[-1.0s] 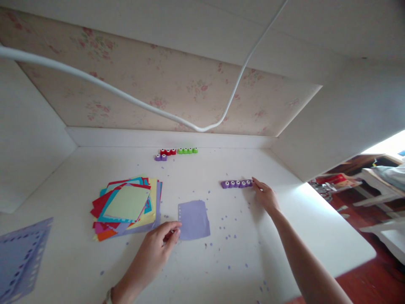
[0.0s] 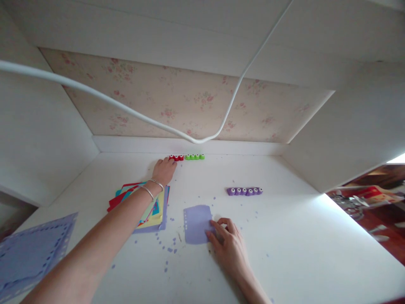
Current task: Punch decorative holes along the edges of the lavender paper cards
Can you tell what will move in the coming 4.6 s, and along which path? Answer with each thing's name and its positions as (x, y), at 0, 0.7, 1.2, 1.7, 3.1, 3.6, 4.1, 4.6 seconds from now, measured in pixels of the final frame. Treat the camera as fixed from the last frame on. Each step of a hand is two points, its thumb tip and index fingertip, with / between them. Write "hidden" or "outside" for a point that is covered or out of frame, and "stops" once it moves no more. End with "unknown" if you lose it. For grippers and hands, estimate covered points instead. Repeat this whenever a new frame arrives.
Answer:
small lavender paper card: (198, 224) (204, 223) (203, 213) (201, 210) (200, 215) stops
purple craft punch: (176, 166) (180, 170) (178, 213) (176, 223) (180, 223) (184, 225) (182, 223) (183, 227)
left hand: (172, 167)/(177, 166) (179, 172)/(180, 169) (177, 218)/(178, 210) (176, 227)/(179, 217) (178, 226)/(182, 217) (184, 232)/(186, 222) (175, 230)/(186, 218) (177, 232)/(185, 225)
right hand: (212, 233)/(210, 222) (212, 226)/(216, 212) (212, 206)/(209, 206) (211, 203)/(210, 202) (208, 206)/(206, 208) stops

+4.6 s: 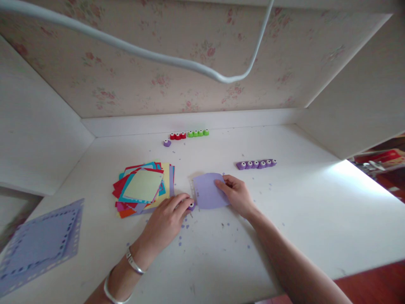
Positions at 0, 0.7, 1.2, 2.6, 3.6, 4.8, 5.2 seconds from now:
left hand: (186, 210)/(194, 203) (190, 207)/(190, 199) (192, 209)/(194, 199) (196, 205)/(198, 199) (194, 207)/(197, 200) (201, 200)/(200, 201) (200, 201)/(201, 200)

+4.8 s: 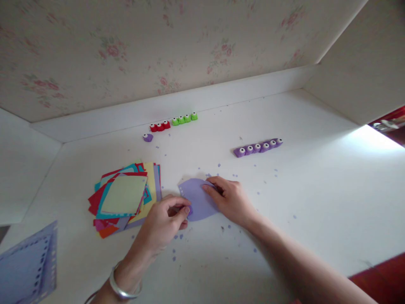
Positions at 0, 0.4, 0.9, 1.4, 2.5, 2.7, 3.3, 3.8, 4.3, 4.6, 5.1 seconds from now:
small lavender paper card: (199, 198) (199, 199) (198, 200) (192, 211) (192, 211) (192, 211) (193, 212) (200, 210) (191, 194) (188, 195) (188, 195)
purple craft punch: (189, 210) (188, 211) (166, 218) (179, 232) (288, 139) stops
purple craft punch: (147, 138) (147, 138) (147, 138) (147, 138) (147, 138) (147, 138) (149, 139) (166, 161) (178, 206) stops
left hand: (191, 207)/(192, 206) (190, 209)/(193, 207) (166, 224)/(165, 211) (177, 238)/(170, 211) (169, 229)/(175, 221) (165, 220)/(173, 214) (149, 141)/(148, 135) (159, 166)/(161, 163) (167, 216)/(175, 207) (172, 218)/(175, 206) (172, 219)/(170, 208)
right hand: (207, 187)/(204, 187) (207, 187)/(204, 186) (206, 188)/(204, 185) (189, 247)/(172, 228) (295, 142)/(291, 136) (303, 143)/(299, 134) (210, 207)/(213, 201) (217, 201)/(215, 195) (206, 191)/(209, 191) (203, 192)/(209, 198) (203, 192)/(209, 199)

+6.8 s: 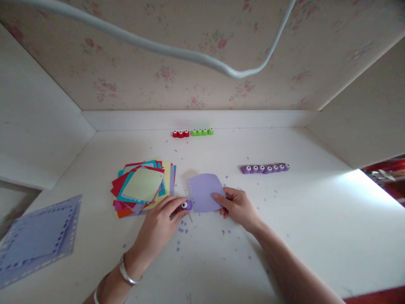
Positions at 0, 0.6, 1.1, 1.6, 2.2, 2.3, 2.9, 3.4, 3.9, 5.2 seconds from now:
purple craft punch: (187, 204) (187, 205) (187, 205) (190, 206) (193, 208) (193, 208) (193, 202) (194, 203) stops

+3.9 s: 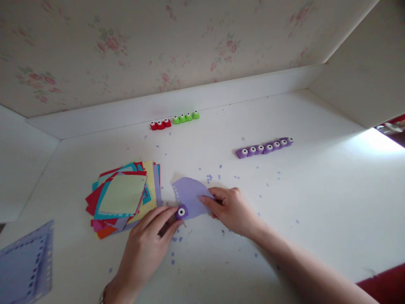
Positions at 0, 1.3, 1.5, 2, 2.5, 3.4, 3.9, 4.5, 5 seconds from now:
purple craft punch: (182, 212) (181, 213) (182, 210) (183, 211) (173, 216) (204, 231) (301, 138) stops
left hand: (178, 222)/(178, 210) (178, 220)/(179, 207) (180, 214)/(185, 208) (186, 209)/(184, 211) (171, 215)/(174, 211) (191, 248)/(187, 219) (177, 236)/(181, 225) (172, 228)/(180, 222) (153, 134)/(152, 126)
right hand: (205, 197)/(212, 211) (204, 197)/(212, 211) (204, 198)/(212, 210) (204, 198)/(211, 210) (205, 198)/(215, 209) (213, 244)/(200, 229) (306, 137)/(308, 133) (303, 138)/(293, 136) (203, 185)/(202, 175)

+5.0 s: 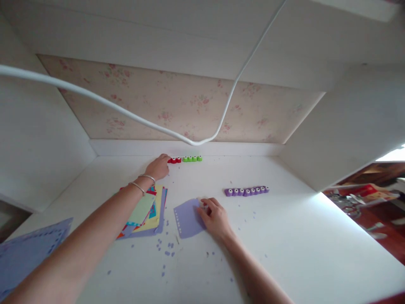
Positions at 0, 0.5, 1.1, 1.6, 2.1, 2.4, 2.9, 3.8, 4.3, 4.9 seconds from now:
small lavender paper card: (190, 218) (191, 218) (198, 203) (197, 202) (197, 202) (196, 204) (193, 207) stops
red craft punch: (170, 160) (170, 175) (171, 202) (176, 222) (175, 224) (173, 221) stops
right hand: (200, 207)/(199, 201) (201, 208)/(201, 208) (209, 200)/(208, 198) (209, 201)/(208, 201) (209, 201)/(209, 201) (208, 204)/(208, 203) (206, 205)/(205, 207) (205, 207)/(204, 208) stops

